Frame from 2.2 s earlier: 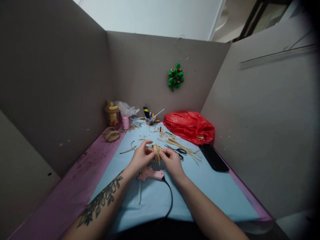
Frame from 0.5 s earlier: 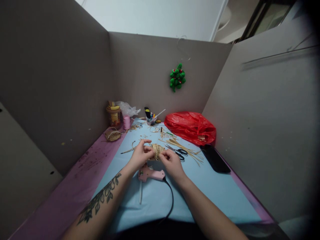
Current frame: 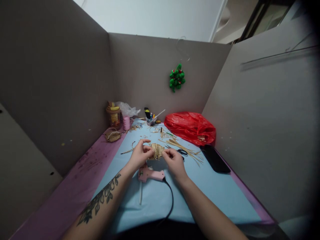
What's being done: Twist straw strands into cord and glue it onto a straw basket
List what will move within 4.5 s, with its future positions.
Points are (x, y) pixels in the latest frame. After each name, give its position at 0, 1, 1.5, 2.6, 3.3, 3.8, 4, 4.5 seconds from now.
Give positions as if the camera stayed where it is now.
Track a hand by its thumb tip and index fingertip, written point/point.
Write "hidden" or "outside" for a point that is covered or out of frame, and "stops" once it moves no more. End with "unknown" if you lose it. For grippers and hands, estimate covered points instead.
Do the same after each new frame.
small woven straw basket: (157, 151) (157, 149) (157, 149) (157, 150) (156, 149) (157, 148) (157, 148) (136, 133)
left hand: (155, 151)/(150, 143) (154, 152)/(151, 143) (154, 153)/(153, 144) (155, 154)/(151, 145) (154, 152)/(149, 144) (156, 152)/(150, 145) (156, 152)/(150, 145) (136, 138)/(128, 134)

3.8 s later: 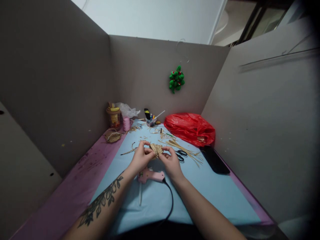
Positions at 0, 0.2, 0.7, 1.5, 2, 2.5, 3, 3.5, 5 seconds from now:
small woven straw basket: (157, 149) (157, 149) (136, 134) (141, 137) (147, 140) (156, 143) (158, 145) (161, 147) (156, 150)
left hand: (156, 153)/(150, 146) (156, 153)/(150, 146) (136, 139)/(128, 135) (139, 141)/(131, 135) (146, 144)/(138, 139) (151, 148)/(145, 140) (152, 150)/(147, 141) (156, 157)/(157, 154) (156, 151)/(157, 153)

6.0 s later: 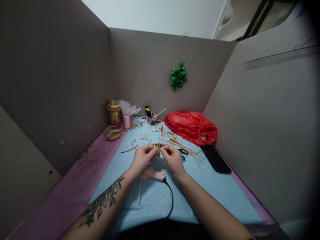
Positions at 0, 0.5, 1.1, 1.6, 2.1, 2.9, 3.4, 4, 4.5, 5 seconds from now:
small woven straw basket: (158, 148) (158, 148) (159, 148) (159, 148) (159, 148) (160, 149) (159, 147) (161, 146) (167, 145) (167, 144)
left hand: (157, 150)/(158, 152) (159, 149)/(158, 152) (159, 149)/(158, 153) (160, 150)/(161, 152) (160, 149)/(160, 155) (160, 150)/(160, 155) (158, 149)/(159, 153) (147, 142)/(149, 145) (129, 153)/(132, 150) (130, 157)/(132, 154)
right hand: (162, 149)/(161, 151) (162, 149)/(161, 152) (162, 149)/(161, 152) (163, 148)/(161, 151) (163, 149)/(161, 152) (164, 149)/(163, 152) (166, 147)/(164, 149) (171, 144)/(171, 149) (177, 143)/(177, 147) (176, 143)/(177, 147)

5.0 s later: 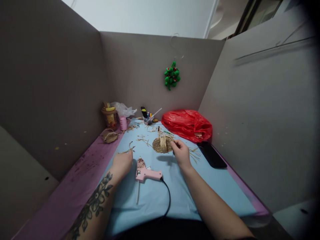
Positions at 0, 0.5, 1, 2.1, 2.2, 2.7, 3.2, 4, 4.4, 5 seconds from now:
small woven straw basket: (163, 144) (152, 149) (149, 149) (129, 141) (127, 141) (137, 147) stops
pink hot glue gun: (146, 173) (146, 173) (146, 173) (144, 172) (148, 161) (154, 150) (153, 152) (152, 151) (152, 150) (152, 153)
left hand: (127, 159)/(130, 156) (146, 149)/(148, 153) (149, 151)/(149, 155) (129, 144)/(131, 147) (128, 144)/(130, 148) (138, 150)/(137, 154) (138, 150)/(138, 155) (138, 150)/(138, 154) stops
right hand: (172, 142)/(173, 147) (161, 148)/(161, 150) (156, 152)/(154, 154) (152, 177)/(147, 167) (154, 167)/(151, 161) (154, 159)/(153, 153) (154, 160)/(150, 152) (153, 159)/(149, 154) (153, 157)/(148, 150) (153, 160)/(149, 157)

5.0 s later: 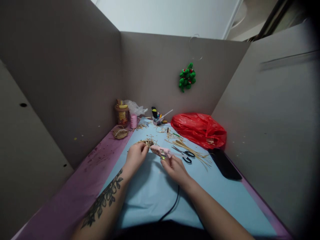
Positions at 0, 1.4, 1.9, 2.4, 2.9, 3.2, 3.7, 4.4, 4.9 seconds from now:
small woven straw basket: (147, 143) (148, 143) (148, 143) (148, 142) (148, 143) (149, 144) (150, 144) (159, 149) (162, 151)
pink hot glue gun: (163, 153) (165, 150) (164, 151) (164, 151) (164, 151) (167, 149) (166, 150) (177, 144) (177, 145)
left hand: (147, 147)/(148, 150) (149, 147)/(150, 151) (148, 146)/(150, 150) (148, 146)/(149, 150) (147, 146)/(149, 149) (148, 145)/(150, 150) (149, 146)/(150, 150) (156, 149)/(155, 153) (161, 154)/(160, 159)
right hand: (163, 160)/(159, 157) (164, 158)/(161, 151) (163, 160)/(159, 151) (163, 160)/(160, 156) (163, 161)/(160, 158) (165, 158)/(163, 157) (164, 159)/(162, 157) (166, 153)/(167, 152) (166, 153)/(168, 155)

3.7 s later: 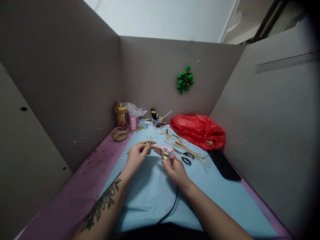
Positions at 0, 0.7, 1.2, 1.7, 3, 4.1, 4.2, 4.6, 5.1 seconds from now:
small woven straw basket: (149, 145) (158, 151) (161, 153) (161, 153) (166, 152) stops
pink hot glue gun: (165, 151) (176, 146) (176, 147) (176, 147) (179, 145) stops
left hand: (148, 148)/(150, 152) (155, 151)/(155, 155) (161, 156)/(160, 160) (161, 156)/(161, 160) (166, 153)/(165, 157) (165, 154)/(165, 157) (165, 154)/(165, 158) stops
right hand: (164, 161)/(162, 159) (166, 155)/(167, 154) (165, 154)/(167, 156) (166, 154)/(167, 157) (170, 153)/(171, 154) (171, 154)/(172, 155) (171, 154)/(173, 156) (171, 153)/(172, 154) (171, 153)/(174, 157)

